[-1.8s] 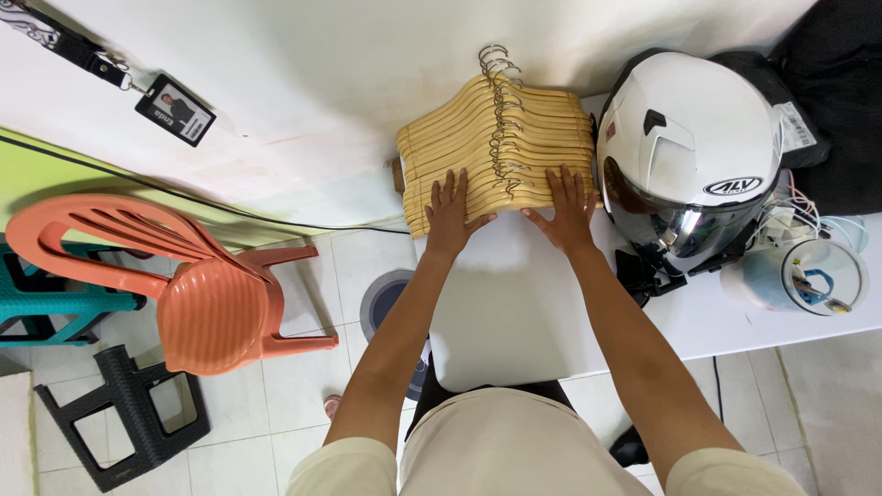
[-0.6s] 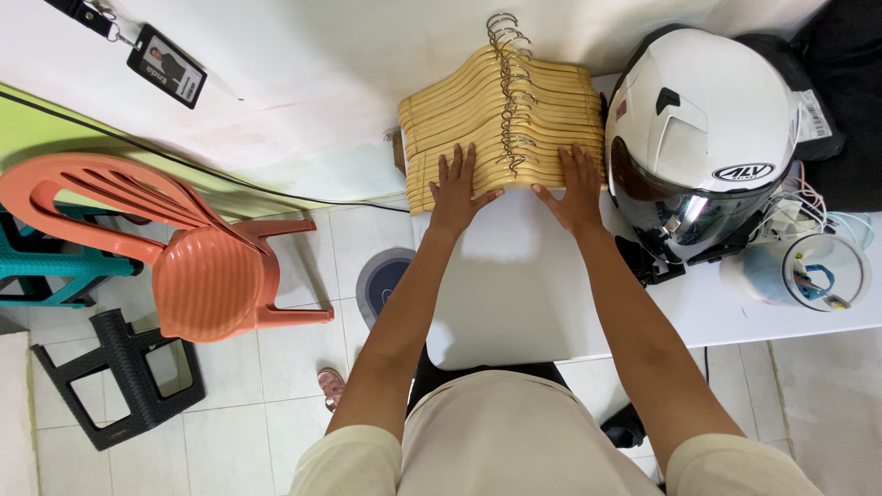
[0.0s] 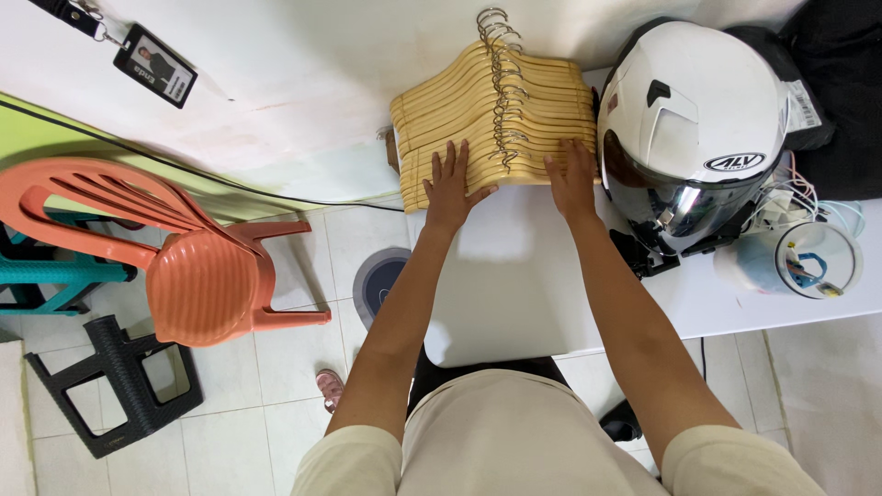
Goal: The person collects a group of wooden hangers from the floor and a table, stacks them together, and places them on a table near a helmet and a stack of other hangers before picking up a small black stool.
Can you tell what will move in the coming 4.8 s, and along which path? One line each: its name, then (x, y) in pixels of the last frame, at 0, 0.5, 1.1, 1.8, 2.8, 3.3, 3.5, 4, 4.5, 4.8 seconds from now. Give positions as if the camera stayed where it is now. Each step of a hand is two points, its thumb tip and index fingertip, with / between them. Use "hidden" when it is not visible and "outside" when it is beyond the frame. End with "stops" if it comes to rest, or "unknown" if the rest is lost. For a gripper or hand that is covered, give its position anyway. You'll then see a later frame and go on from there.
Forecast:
bunch of wooden hangers: (499, 146) (499, 145) (503, 141) (504, 148) (489, 163) (487, 159) (487, 160) (491, 157) (496, 157) (513, 156)
left hand: (499, 191)/(463, 143) (500, 191)/(465, 141) (501, 187)/(465, 141) (493, 197)/(460, 167) (483, 222)/(460, 185) (480, 229)/(465, 183) (476, 224)/(465, 184) (384, 196)/(390, 194) (385, 192)/(403, 187) (398, 191)/(418, 183)
right hand: (547, 160)/(563, 141) (555, 137)/(579, 127) (527, 162)/(539, 133) (526, 219)/(552, 177) (494, 199)/(523, 151) (469, 158)/(480, 137) (473, 157)/(481, 137) (478, 156)/(484, 138) (482, 163)/(499, 130) (499, 174)/(531, 140)

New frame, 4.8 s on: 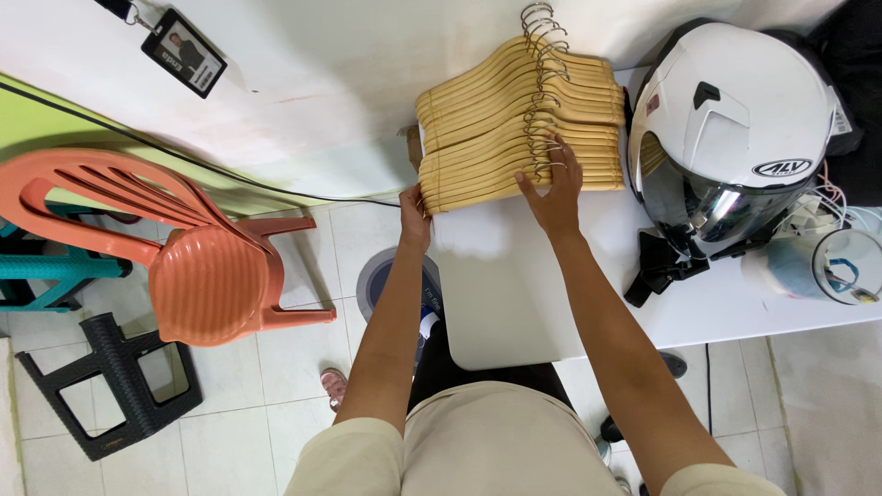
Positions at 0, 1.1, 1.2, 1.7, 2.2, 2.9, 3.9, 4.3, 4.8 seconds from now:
left hand: (405, 190)/(424, 181) (440, 196)/(425, 185) (442, 199)/(423, 187) (449, 208)/(420, 187) (457, 207)/(425, 190) (477, 233)/(456, 211) (467, 324)/(459, 306) (434, 370)/(428, 352) (392, 446)/(386, 425)
right hand: (515, 174)/(548, 139) (529, 175)/(561, 143) (529, 174)/(563, 139) (534, 188)/(575, 143) (537, 187)/(577, 145) (548, 231)/(564, 195) (516, 317)/(511, 292) (482, 360)/(471, 339) (438, 422)/(419, 410)

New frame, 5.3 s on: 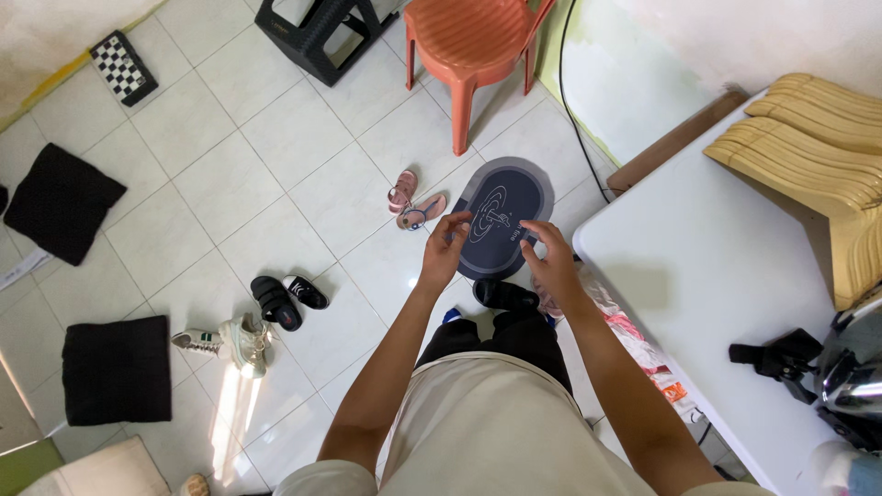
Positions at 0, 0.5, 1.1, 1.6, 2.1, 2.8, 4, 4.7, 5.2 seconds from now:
left hand: (467, 226)/(469, 215) (421, 237)/(420, 226) (390, 262)/(388, 252) (355, 274)/(353, 266) (296, 312)/(293, 303) (257, 367)/(253, 355) (147, 326)/(151, 315) (108, 299)/(115, 288) (124, 253)/(131, 244)
right hand: (521, 243)/(521, 223) (476, 229)/(471, 211) (440, 235)/(429, 220) (403, 243)/(391, 230) (350, 261)/(335, 252) (302, 304)/(289, 300) (197, 259)/(187, 255) (165, 238)/(160, 234) (191, 199)/(185, 195)

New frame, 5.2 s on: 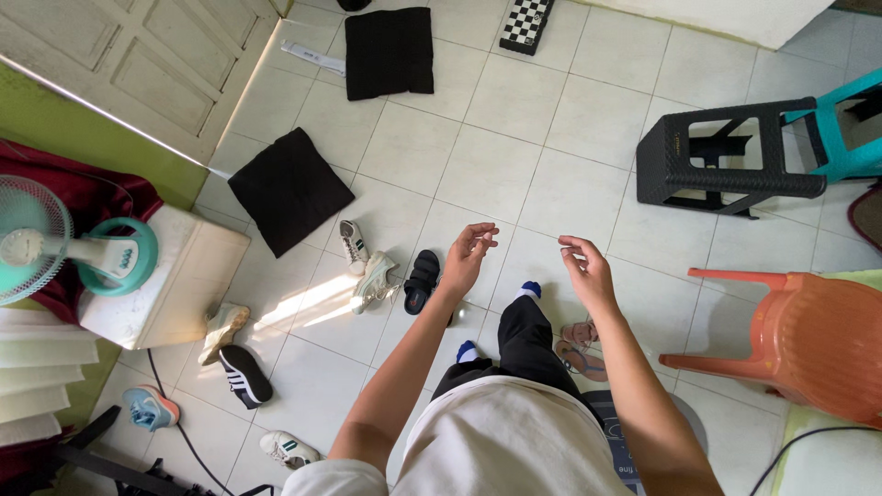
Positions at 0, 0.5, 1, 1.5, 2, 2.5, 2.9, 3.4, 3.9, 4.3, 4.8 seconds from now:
left hand: (489, 234)/(493, 226) (530, 224)/(532, 219) (565, 215)/(567, 211) (595, 204)/(598, 202) (623, 185)/(625, 185) (637, 156)/(640, 158) (635, 147)/(638, 151) (636, 130)/(640, 136) (643, 136)/(647, 141) (665, 159)/(665, 164) (672, 180)/(673, 182)
right hand: (564, 252)/(561, 241) (598, 248)/(595, 238) (627, 249)/(624, 239) (642, 245)/(640, 237) (659, 234)/(662, 224) (665, 211)/(667, 204) (657, 202)/(661, 197) (646, 188)/(652, 184) (648, 191)/(654, 189) (663, 204)/(669, 200) (674, 208)/(679, 206)

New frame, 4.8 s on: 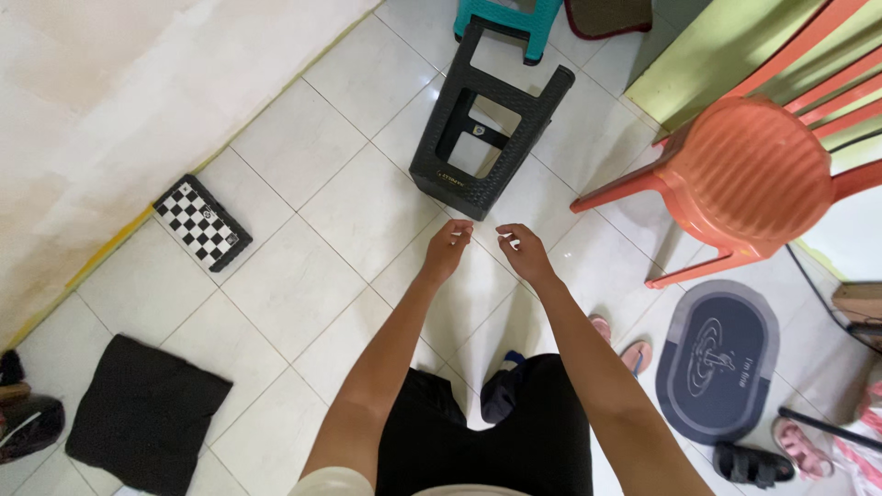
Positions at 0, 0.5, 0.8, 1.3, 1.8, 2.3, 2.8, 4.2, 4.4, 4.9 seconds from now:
black plastic stool: (485, 124) (485, 124) (485, 124) (482, 138) (474, 154) (472, 166) (471, 201) (461, 219) (467, 232) (482, 233)
left hand: (468, 231)/(470, 226) (463, 209)/(462, 205) (465, 207)/(463, 198) (468, 197)/(459, 173) (454, 201)/(458, 191) (475, 218)/(456, 221) (490, 225)/(470, 234) (472, 274)/(452, 291) (468, 290)/(450, 310) (448, 290)/(439, 310)
right hand: (500, 240)/(498, 231) (477, 219)/(478, 208) (474, 217)/(478, 194) (471, 207)/(485, 184) (470, 198)/(474, 196) (489, 206)/(494, 208) (498, 219)/(503, 206) (524, 298)/(546, 262) (541, 311)/(579, 268) (568, 279)/(567, 268)

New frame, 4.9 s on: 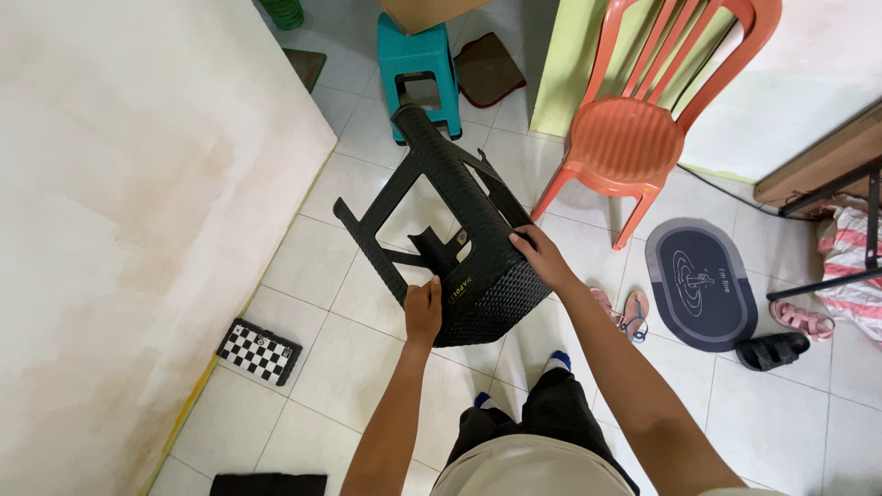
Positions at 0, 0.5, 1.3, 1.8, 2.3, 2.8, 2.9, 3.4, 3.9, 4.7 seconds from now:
black plastic stool: (448, 237) (489, 245) (560, 246) (615, 263) (662, 295) (682, 288) (680, 285) (685, 269) (669, 266) (686, 300)
left hand: (437, 278)/(439, 299) (461, 282)/(466, 293) (572, 271)/(564, 263) (623, 290)/(604, 302) (655, 317)/(617, 319) (661, 330)/(624, 329) (657, 330)/(628, 327) (652, 287)/(637, 296) (641, 294)/(613, 295) (637, 310)/(613, 294)
right hand: (514, 237)/(514, 234) (523, 263)/(538, 254) (547, 304)/(573, 277) (584, 331)/(615, 298) (615, 351)/(647, 324) (686, 388)/(720, 356) (719, 391)/(764, 367) (598, 338)/(638, 309) (707, 365)/(753, 360) (736, 406)/(732, 399)

